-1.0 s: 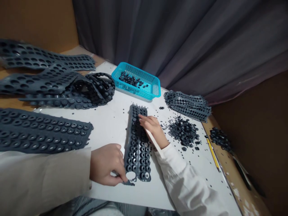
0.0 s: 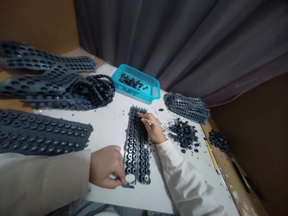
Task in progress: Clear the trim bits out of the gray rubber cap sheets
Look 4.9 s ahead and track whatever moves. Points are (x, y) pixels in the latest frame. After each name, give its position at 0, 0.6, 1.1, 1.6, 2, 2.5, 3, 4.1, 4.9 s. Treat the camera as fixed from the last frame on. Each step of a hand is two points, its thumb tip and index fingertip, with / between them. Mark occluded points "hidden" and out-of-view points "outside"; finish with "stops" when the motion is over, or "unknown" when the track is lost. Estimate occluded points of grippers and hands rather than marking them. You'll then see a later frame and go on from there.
white pointed stick tool: (160, 127) (153, 125) (160, 119) (153, 129) (154, 124) (183, 138) (164, 128) (157, 125) (157, 127)
left hand: (122, 180)/(126, 186) (123, 181)/(126, 186) (123, 181)/(127, 187) (122, 188)/(127, 186) (122, 186)/(127, 187) (121, 186)/(127, 186) (130, 120)/(129, 118) (133, 116)/(131, 118) (133, 116)/(131, 118)
right hand: (142, 119)/(139, 118) (138, 122)/(134, 121) (143, 116)/(140, 115) (137, 121)/(134, 120) (144, 113)/(140, 112) (168, 127)/(167, 127) (146, 119)/(146, 118) (139, 119)/(139, 119) (138, 120)/(138, 120)

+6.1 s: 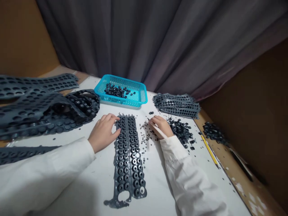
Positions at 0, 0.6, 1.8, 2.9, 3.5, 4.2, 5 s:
gray rubber cap sheet: (128, 156) (130, 160) (181, 117) hidden (126, 162) (124, 152) (126, 147)
white pointed stick tool: (158, 130) (162, 143) stops
yellow pen-shaped tool: (209, 150) (209, 150) (206, 139) (241, 153) (177, 143) (163, 137) (167, 180)
left hand: (119, 128)/(120, 121) (135, 166)/(141, 157) (202, 102)/(192, 97) unknown
right hand: (150, 122)/(150, 125) (179, 125)/(177, 121) (205, 141)/(209, 140) (241, 143)/(217, 140) (161, 139)/(159, 136) (152, 131)/(152, 132) (148, 178)/(153, 180)

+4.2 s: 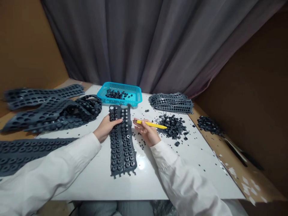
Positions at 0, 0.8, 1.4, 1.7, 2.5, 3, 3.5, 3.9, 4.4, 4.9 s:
yellow pen-shaped tool: (152, 124) (158, 159) (159, 159) (159, 159) (155, 151) (155, 149) (157, 147) (155, 148) (156, 146) (155, 144)
left hand: (123, 120)/(121, 115) (130, 161)/(131, 158) (133, 160)/(131, 164) (132, 151)/(131, 153) (134, 146)/(136, 148) (133, 155)/(130, 159) (131, 147)/(134, 147) (131, 152)/(131, 153) (131, 137)/(129, 138) (132, 148)/(133, 146)
right hand: (143, 120)/(144, 122) (143, 160)/(146, 161) (143, 161)/(147, 161) (143, 161)/(146, 161) (141, 154)/(144, 155) (140, 154)/(144, 154) (141, 150)/(145, 150) (140, 150)/(144, 150) (140, 149)/(144, 149) (139, 146)/(143, 146)

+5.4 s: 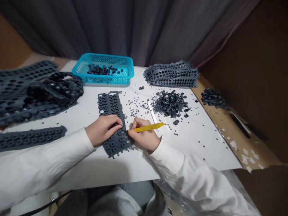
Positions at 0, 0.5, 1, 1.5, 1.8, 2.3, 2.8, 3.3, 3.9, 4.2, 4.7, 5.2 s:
yellow pen-shaped tool: (146, 128) (146, 123) (141, 120) (143, 120) (143, 121) (145, 118) (141, 119) (141, 119) (144, 119) (143, 119) (149, 119) (144, 116)
left hand: (121, 125)/(121, 128) (120, 119)/(122, 120) (115, 120)/(120, 123) (122, 129)/(123, 129) (122, 124)/(121, 129) (121, 120)/(120, 119) (121, 124)/(122, 124) (121, 119)/(120, 120) (121, 117)/(120, 117) (119, 109)/(118, 108) (121, 112)/(122, 109) (103, 59)/(104, 58)
right hand: (131, 131)/(135, 131) (130, 126)/(134, 126) (127, 126)/(131, 125) (129, 125)/(132, 125) (129, 126)/(132, 126) (129, 122)/(133, 122) (128, 122)/(131, 122) (128, 122)/(132, 122) (129, 122)/(132, 122) (128, 123)/(132, 122) (133, 118)/(136, 119) (130, 117)/(132, 118)

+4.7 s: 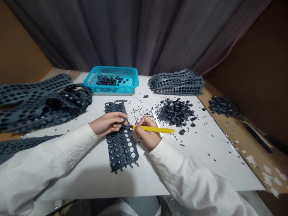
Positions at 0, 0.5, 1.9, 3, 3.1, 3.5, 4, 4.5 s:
yellow pen-shaped tool: (153, 129) (148, 125) (144, 121) (143, 118) stops
left hand: (126, 121)/(127, 118) (111, 72)/(112, 70) (126, 124)/(125, 127) (124, 163)/(122, 172) (124, 164)/(122, 172) (120, 120)/(125, 122) (127, 123)/(124, 127) (126, 123)/(125, 125)
right hand: (137, 127)/(140, 128) (134, 126)/(137, 127) (132, 126)/(135, 126) (130, 123)/(133, 122) stops

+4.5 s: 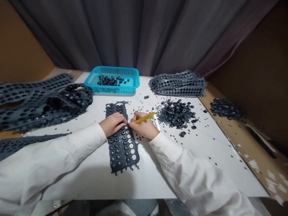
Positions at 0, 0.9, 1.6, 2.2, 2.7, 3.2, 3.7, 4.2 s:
yellow pen-shaped tool: (144, 119) (143, 117) (140, 116) (145, 113) (140, 113) (142, 112) (141, 113) (143, 112)
left hand: (126, 123)/(125, 125) (126, 126)/(125, 126) (126, 123)/(124, 126) (124, 115)/(125, 115) (123, 114)/(124, 117) (119, 116)/(120, 113) (126, 123)/(125, 125) (121, 109)/(122, 108)
right hand: (131, 124)/(134, 123) (130, 123)/(133, 123) (130, 123)/(132, 123) (132, 119)/(134, 118) stops

